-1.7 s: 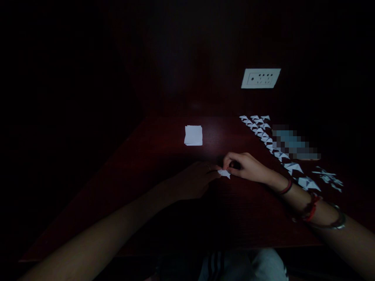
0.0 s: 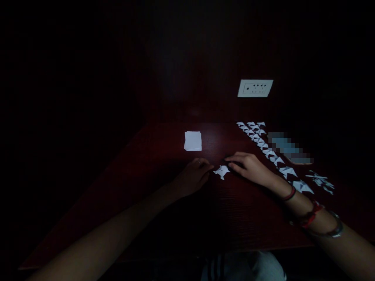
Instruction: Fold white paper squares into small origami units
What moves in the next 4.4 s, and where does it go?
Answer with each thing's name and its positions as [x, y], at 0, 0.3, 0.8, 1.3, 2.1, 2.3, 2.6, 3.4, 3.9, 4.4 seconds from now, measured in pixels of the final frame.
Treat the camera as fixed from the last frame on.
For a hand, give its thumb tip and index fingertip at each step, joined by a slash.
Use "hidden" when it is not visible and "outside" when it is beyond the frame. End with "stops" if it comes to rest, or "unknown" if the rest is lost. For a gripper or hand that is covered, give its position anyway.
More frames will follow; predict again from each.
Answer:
left hand: [209, 175]/[217, 167] [217, 186]/[225, 182] [216, 183]/[225, 179] [217, 183]/[227, 178] [212, 184]/[224, 180] [211, 181]/[223, 179] [212, 182]/[223, 178] [213, 183]/[223, 178] [221, 184]/[226, 178] [221, 185]/[224, 180]
right hand: [230, 166]/[223, 163] [227, 170]/[219, 166] [229, 174]/[224, 176] [232, 174]/[225, 167] [233, 180]/[223, 183] [234, 182]/[222, 184] [234, 182]/[223, 182] [237, 174]/[225, 173] [235, 178]/[227, 178] [238, 178]/[236, 183]

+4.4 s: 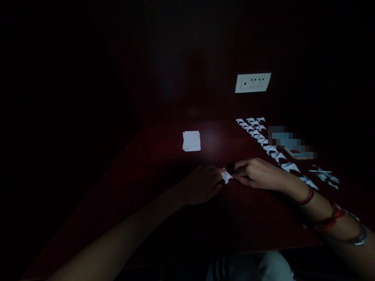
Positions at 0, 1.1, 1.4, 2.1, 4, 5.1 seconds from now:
small folded white origami unit: [226, 176] [224, 175] [221, 175] [237, 161] hidden hidden
left hand: [222, 187]/[225, 181] [207, 169]/[214, 158] [202, 167]/[208, 160] [209, 169]/[213, 163] [244, 117]/[245, 115] [184, 149]/[183, 144]
right hand: [239, 178]/[238, 183] [229, 180]/[224, 164] [229, 178]/[219, 168] [241, 168]/[235, 161] unknown

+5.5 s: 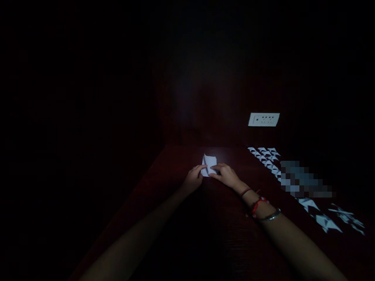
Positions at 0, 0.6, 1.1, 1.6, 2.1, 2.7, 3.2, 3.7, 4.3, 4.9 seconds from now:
white paper sheet: [209, 165] [210, 167] [224, 160] [228, 185] [231, 194] [229, 187] [227, 188] [234, 193] [239, 198] [237, 202]
left hand: [200, 174]/[208, 166] [200, 176]/[209, 164] [206, 176]/[207, 173] [215, 185]/[218, 177] [220, 199]/[228, 196] [211, 185]/[217, 181] [220, 189]/[225, 182] [218, 178]/[220, 178] [225, 197]/[229, 194] [223, 195]/[226, 191]
right hand: [211, 175]/[211, 170] [213, 172]/[212, 172] [236, 164]/[232, 162] [243, 196]/[234, 197] [236, 196]/[229, 185] [233, 192]/[232, 189] [233, 194]/[231, 194] [236, 182]/[233, 187] [239, 190]/[232, 183] [237, 194]/[228, 191]

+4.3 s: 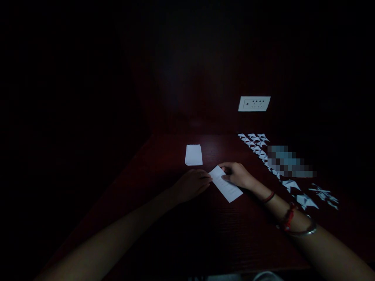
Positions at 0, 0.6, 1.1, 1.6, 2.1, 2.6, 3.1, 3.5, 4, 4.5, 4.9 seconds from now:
left hand: [209, 185]/[214, 182] [207, 183]/[211, 179] [206, 182]/[209, 181] [206, 183]/[212, 177] [206, 184]/[211, 180] [199, 188]/[207, 180] stops
right hand: [225, 177]/[218, 170] [222, 181]/[213, 179] [222, 183]/[213, 184] [223, 183]/[215, 187] [223, 184]/[215, 188] [223, 185]/[214, 187] [220, 182]/[213, 186] [221, 183]/[214, 187] [222, 183]/[214, 187] [222, 179]/[209, 178] [219, 179]/[208, 177]

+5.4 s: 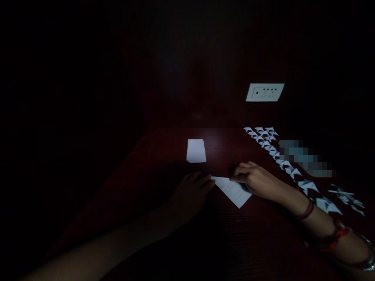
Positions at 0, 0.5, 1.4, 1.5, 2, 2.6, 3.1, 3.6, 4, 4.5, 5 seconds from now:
white paper sheet: [234, 191] [237, 196] [234, 196] [233, 196] [232, 196] [230, 197] [226, 201] [225, 198] [226, 198] [225, 197] [226, 200]
left hand: [202, 192]/[216, 183] [203, 193]/[218, 183] [201, 194]/[217, 178] [203, 194]/[217, 179] [208, 194]/[217, 181] [219, 208]/[229, 196] [213, 205]/[226, 196] stops
right hand: [240, 181]/[231, 183] [235, 182]/[221, 180] [240, 186]/[233, 189] [239, 186]/[234, 189] [245, 183]/[237, 184] [233, 183]/[228, 182] [236, 178]/[230, 168] [238, 177]/[231, 167] [239, 176]/[231, 165] [233, 180]/[227, 166] [235, 183]/[228, 186]

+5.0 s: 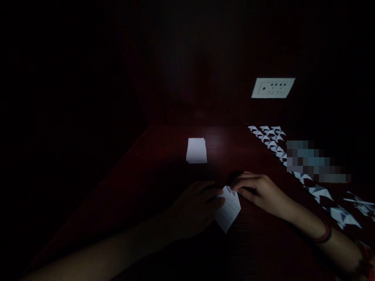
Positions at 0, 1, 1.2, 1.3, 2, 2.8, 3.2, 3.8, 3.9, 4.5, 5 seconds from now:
right hand: [239, 190]/[231, 193] [241, 199]/[234, 205] [241, 200]/[235, 207] [241, 200]/[235, 207] [243, 194]/[228, 195] [240, 194]/[231, 197] [246, 195]/[240, 202] [238, 196]/[225, 194] [239, 196]/[228, 196] [243, 194]/[228, 189] [238, 195]/[225, 194]

